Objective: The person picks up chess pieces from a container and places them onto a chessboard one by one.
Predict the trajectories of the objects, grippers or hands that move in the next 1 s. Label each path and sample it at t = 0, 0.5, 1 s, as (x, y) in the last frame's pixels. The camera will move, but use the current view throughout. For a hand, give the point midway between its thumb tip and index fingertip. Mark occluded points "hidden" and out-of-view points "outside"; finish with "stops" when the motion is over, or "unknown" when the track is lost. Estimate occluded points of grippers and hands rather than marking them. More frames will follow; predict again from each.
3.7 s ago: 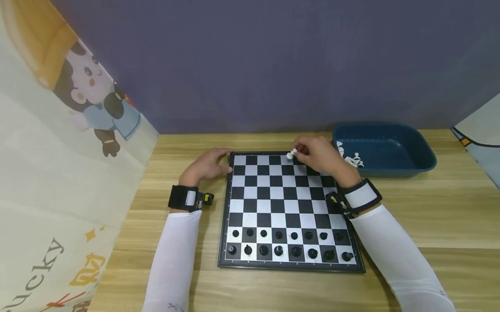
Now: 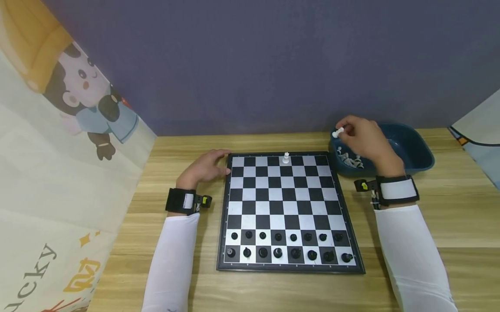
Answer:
white chess knight: (337, 133) (318, 147) (310, 156)
right hand: (342, 130) (321, 145) (314, 154)

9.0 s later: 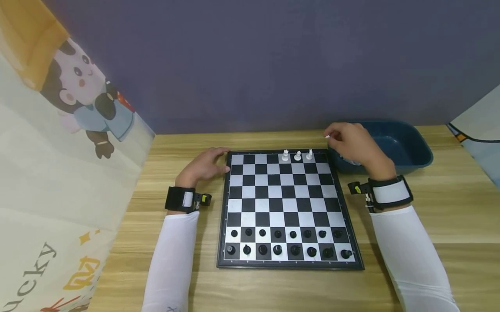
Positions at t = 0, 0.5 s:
white chess rook: (327, 137) (301, 150)
right hand: (330, 136) (304, 148)

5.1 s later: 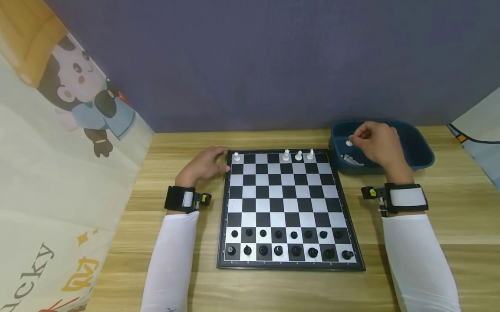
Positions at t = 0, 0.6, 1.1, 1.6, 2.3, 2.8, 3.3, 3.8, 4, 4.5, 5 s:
white chess rook: (349, 143) (326, 147) (322, 155) stops
white chess king: hidden hidden hidden hidden hidden hidden hidden hidden (352, 146) (351, 142) (358, 137)
right hand: (358, 138) (334, 144) (327, 154) (327, 154) (345, 140) (351, 151) (351, 156) (353, 150) (354, 142) (353, 137) (361, 130)

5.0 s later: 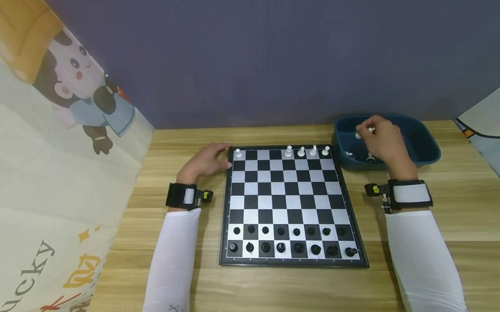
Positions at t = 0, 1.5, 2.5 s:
white chess king: (362, 133) (320, 132) (278, 149)
right hand: (366, 126) (332, 127) (283, 142)

